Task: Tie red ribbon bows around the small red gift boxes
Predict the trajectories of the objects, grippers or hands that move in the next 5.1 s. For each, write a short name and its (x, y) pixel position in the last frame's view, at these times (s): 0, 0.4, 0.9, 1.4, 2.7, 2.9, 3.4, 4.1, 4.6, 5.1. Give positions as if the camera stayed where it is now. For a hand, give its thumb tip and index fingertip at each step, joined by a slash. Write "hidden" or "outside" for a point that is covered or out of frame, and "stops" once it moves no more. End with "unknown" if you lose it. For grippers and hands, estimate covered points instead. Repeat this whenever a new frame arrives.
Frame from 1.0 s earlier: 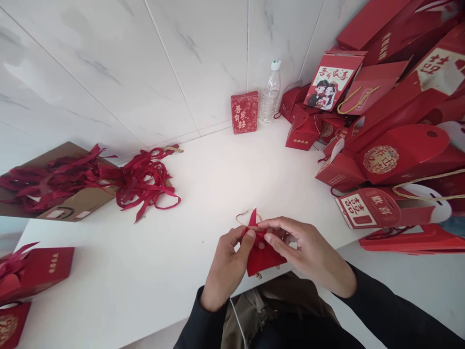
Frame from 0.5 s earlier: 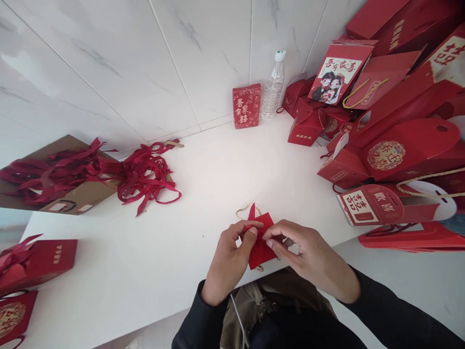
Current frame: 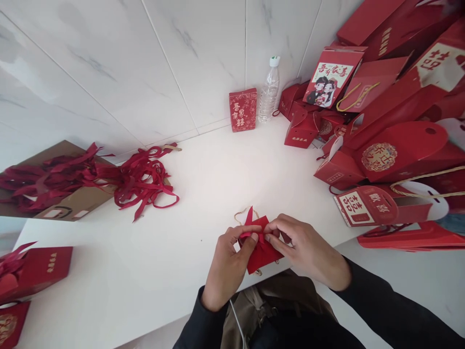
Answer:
red satin ribbon: (255, 230) (254, 230) (256, 233) (252, 235) (256, 238) (256, 237) (256, 238) (257, 242) stops
left hand: (256, 232)/(260, 228) (257, 229)/(263, 226) (260, 240)/(262, 237) (253, 242)/(262, 230) (248, 247)/(253, 245) (248, 249)/(253, 252) (246, 251)/(249, 261) (245, 254)/(236, 240) (242, 253)/(236, 239) (249, 273)/(250, 256)
right hand: (270, 232)/(266, 237) (264, 234)/(262, 235) (272, 242)/(264, 235) (263, 235)/(251, 229) (270, 221)/(269, 229) (273, 220)/(271, 227) stops

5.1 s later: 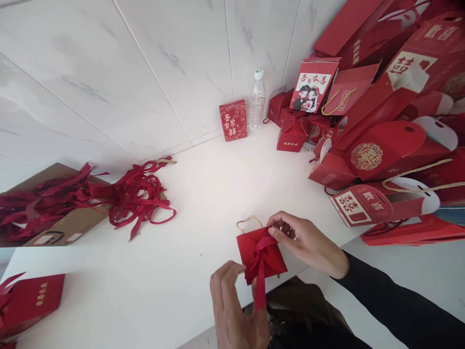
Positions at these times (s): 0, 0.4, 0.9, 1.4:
left hand: (252, 288)/(252, 269) (241, 273)/(247, 273) (244, 269)/(249, 263) (241, 243)/(244, 246)

